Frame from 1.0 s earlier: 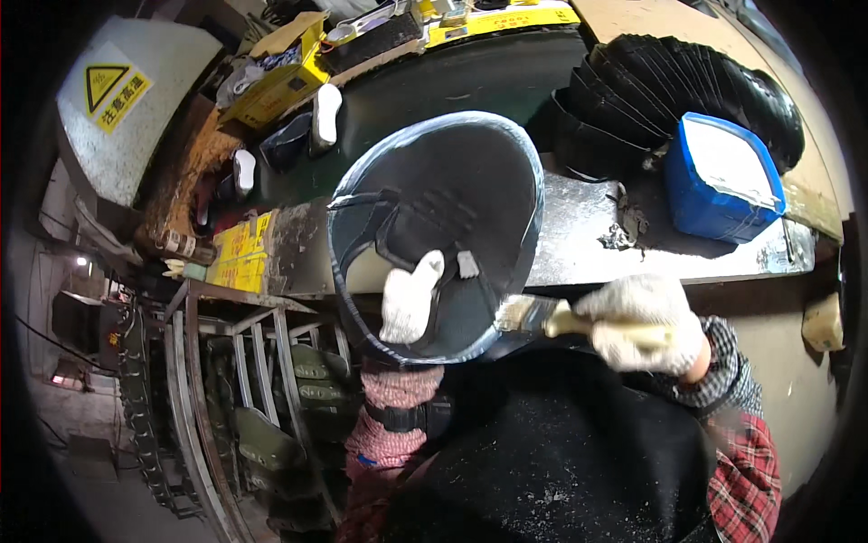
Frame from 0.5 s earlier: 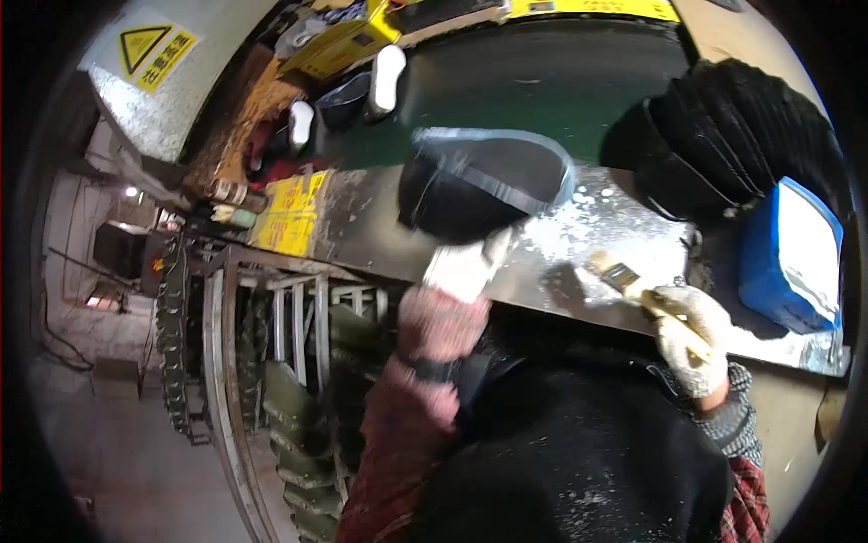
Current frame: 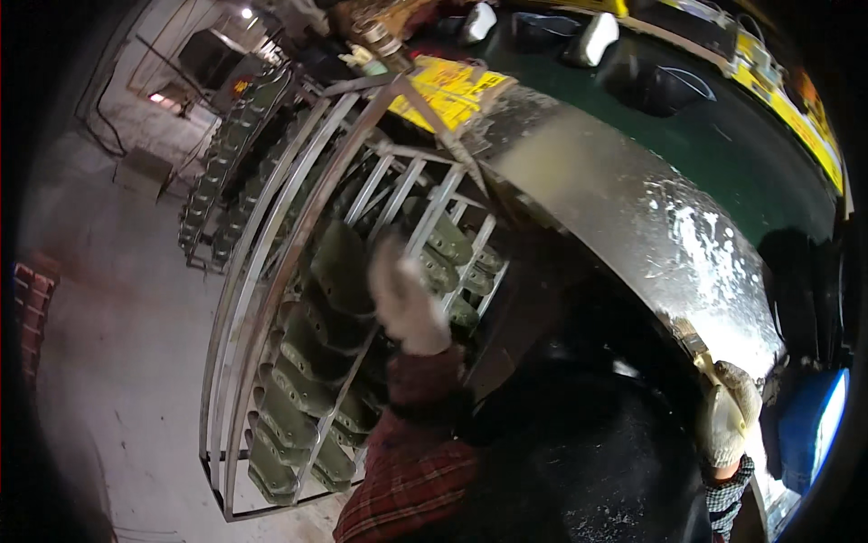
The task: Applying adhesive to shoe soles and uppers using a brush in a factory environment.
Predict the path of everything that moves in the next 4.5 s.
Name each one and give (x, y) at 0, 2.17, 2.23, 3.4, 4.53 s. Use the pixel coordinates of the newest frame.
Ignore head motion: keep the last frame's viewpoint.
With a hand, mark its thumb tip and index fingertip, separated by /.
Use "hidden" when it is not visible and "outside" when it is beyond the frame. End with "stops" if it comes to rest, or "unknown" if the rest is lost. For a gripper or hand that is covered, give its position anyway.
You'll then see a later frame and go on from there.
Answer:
shoe last with white insole: (339, 265) (609, 266) (590, 273) (629, 303) (584, 254)
left hand: (410, 264)/(389, 241) (552, 293)/(601, 314) (541, 300)/(593, 332) (577, 297)/(622, 314) (559, 250)/(611, 298)

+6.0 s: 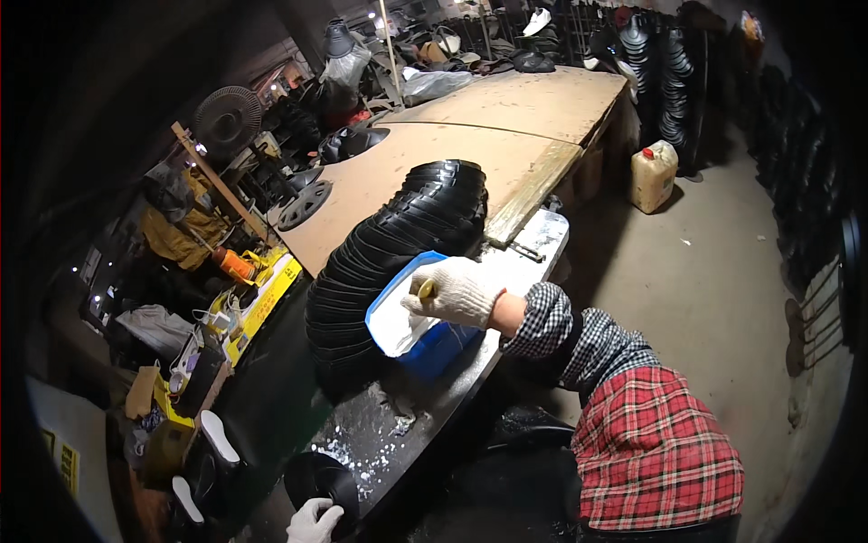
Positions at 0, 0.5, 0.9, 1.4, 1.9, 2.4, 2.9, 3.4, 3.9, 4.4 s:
wooden-handled glue brush: (423, 295) (436, 314) (289, 465) (267, 460) (350, 444) (357, 452) (388, 456) (391, 513) (360, 371) (440, 290)
black shoe upper: (321, 486) (283, 486) (327, 503) (321, 496) (313, 478) (310, 511) (224, 468) stops
shoe last with white insole: hidden hidden hidden hidden hidden hidden hidden hidden outside (320, 518)
left hand: (334, 514)/(327, 502) (292, 524)/(288, 522) (340, 516)/(327, 506) (343, 514)/(333, 507) (304, 499)/(319, 508) (317, 522)/(315, 512) (264, 481)/(263, 472) unknown
right hand: (407, 299)/(421, 292) (445, 310)/(442, 305) (307, 460)/(291, 443) (278, 468)/(269, 458) (369, 467)/(359, 457) (376, 455)/(368, 450) (402, 454)/(395, 444) (397, 499)/(391, 494) (379, 368)/(373, 355) (448, 281)/(449, 277)

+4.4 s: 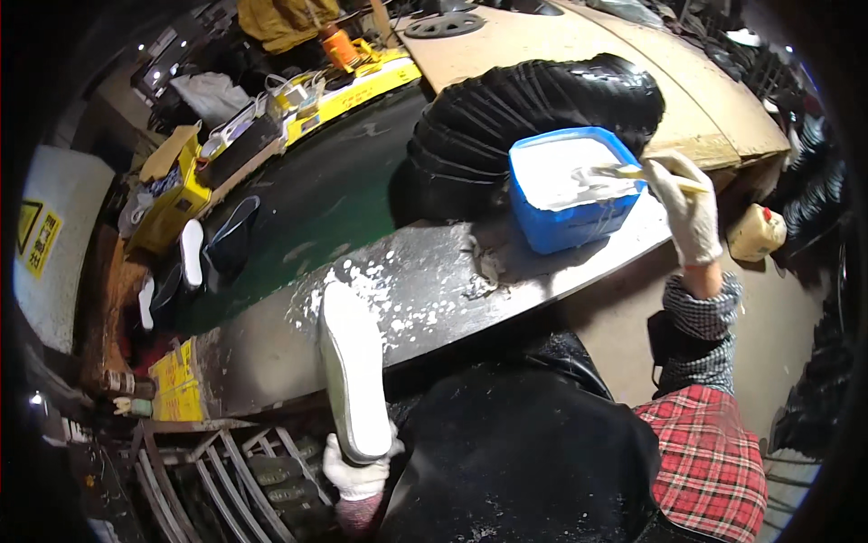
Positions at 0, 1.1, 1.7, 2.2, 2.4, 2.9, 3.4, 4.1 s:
wooden-handled glue brush: (631, 174) (377, 404) (378, 433) (366, 359) (368, 351) (537, 299) (551, 307) (530, 301)
shoe last with white insole: (355, 369) (304, 390) (287, 410) (292, 377) (263, 306) (301, 165) stops
left hand: (320, 427)/(364, 399) (333, 417)/(371, 392) (330, 411)/(372, 386) (305, 421)/(347, 402) (257, 374)/(294, 362) (394, 189)/(403, 195) (257, 239)/(271, 238) (294, 328)/(278, 303)
right hand: (649, 171)/(645, 169) (343, 388)/(344, 380) (403, 422)/(392, 411) (389, 381)/(367, 368) (405, 377)/(379, 362) (552, 326)/(542, 303) (553, 328)/(541, 309) (530, 315)/(518, 290)

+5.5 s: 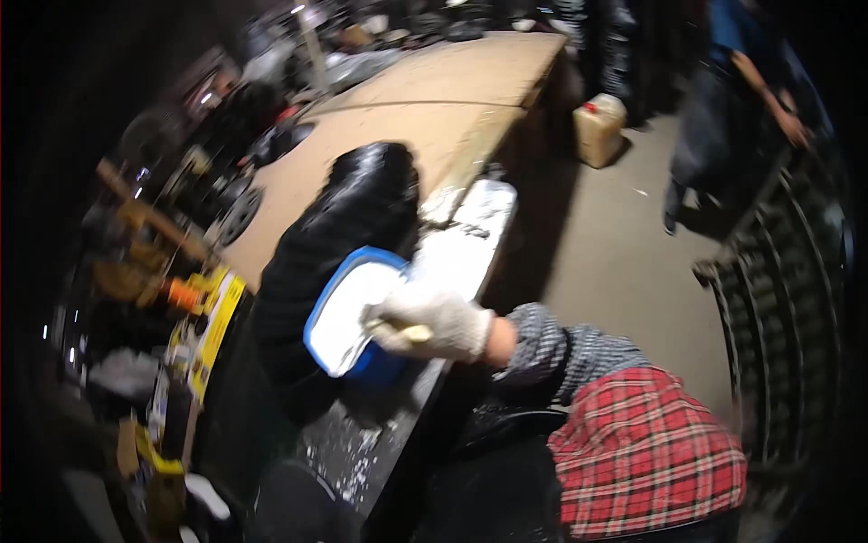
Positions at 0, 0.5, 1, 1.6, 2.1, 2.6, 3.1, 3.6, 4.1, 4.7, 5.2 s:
wooden-handled glue brush: (393, 327) (275, 474) (253, 476) (348, 486) (330, 481) (360, 460) (350, 541) (369, 518) (352, 281) (308, 533) (268, 503)
black shoe upper: (298, 505) outside outside (276, 532) outside (196, 532) stops
shoe last with white insole: hidden hidden hidden hidden hidden hidden hidden outside (318, 541) (375, 535) (395, 520)
left hand: (314, 533)/(299, 522) (336, 539)/(339, 539) (328, 541)/(322, 532) (306, 529)/(315, 523) (311, 542)/(309, 529) (245, 517)/(245, 506) unknown
right hand: (382, 332)/(379, 325) (294, 481)/(281, 469) (264, 486)/(257, 473) (353, 484)/(345, 482) (354, 483)/(343, 479) (370, 463)/(363, 454) (349, 533)/(335, 524) (370, 516)/(359, 507) (351, 271)/(355, 267) (311, 526)/(297, 517) (270, 506)/(277, 504)

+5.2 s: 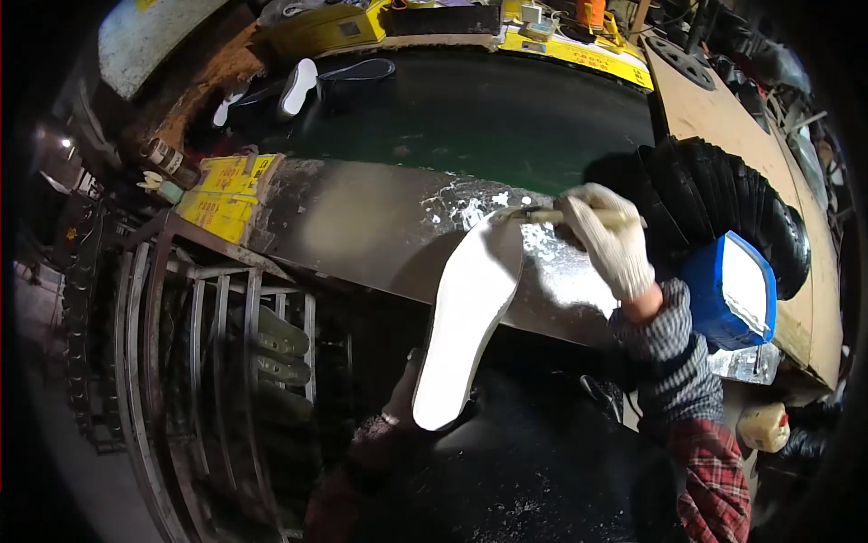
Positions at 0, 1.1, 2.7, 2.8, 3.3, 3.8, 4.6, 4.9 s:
wooden-handled glue brush: (553, 216) (569, 224) (794, 345) (788, 330) (772, 324) (744, 355) (497, 255) (584, 356)
shoe last with white insole: (468, 322) (454, 317) (382, 69) stops
black shoe upper: hidden hidden (508, 143) (420, 78) (410, 208) (415, 243) (480, 256) (470, 228)
left hand: (410, 345)/(455, 344) (397, 347)/(442, 340) (522, 158)/(505, 122) (466, 132)/(448, 118) (409, 231)/(403, 183) (437, 287)/(437, 272) (485, 286)/(491, 276) (470, 277)/(468, 286)
right hand: (559, 225)/(551, 228) (580, 232)/(572, 220) (798, 353)/(798, 337) (785, 340)/(788, 321) (771, 319)/(771, 316) (754, 355)/(751, 349) (511, 299)/(496, 236) (604, 371)/(596, 348)

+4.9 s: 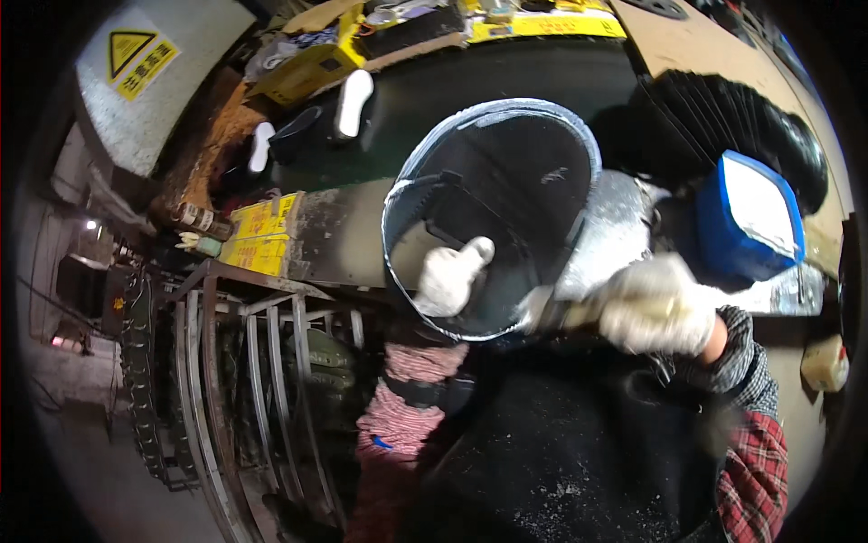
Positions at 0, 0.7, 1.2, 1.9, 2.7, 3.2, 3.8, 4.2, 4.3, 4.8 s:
wooden-handled glue brush: (590, 312) (604, 289) (597, 289) (620, 259) (521, 346) (730, 154) (800, 261) (560, 210) (562, 276) (529, 373)
black shoe upper: (488, 217) (447, 241) (456, 247) (402, 149) (358, 112) stops
shoe last with white insole: hidden hidden hidden hidden (284, 516) (381, 332) (479, 301) (485, 308) (486, 312) (491, 299)
left hand: (490, 261)/(490, 271) (477, 258)/(483, 235) (467, 254)/(475, 232) (443, 187)/(422, 156) (291, 523)/(287, 518) (352, 393)/(397, 314) (429, 332)/(496, 340) (432, 340)/(482, 330) (435, 345)/(486, 335) (443, 328)/(495, 321)
right hand: (613, 325)/(602, 303) (632, 308)/(615, 275) (602, 300)/(596, 292) (639, 267)/(636, 251) (552, 346)/(549, 333) (779, 217)/(777, 188) (809, 255)/(803, 251) (558, 212)/(552, 213) (574, 259)/(568, 262) (539, 334)/(517, 319)

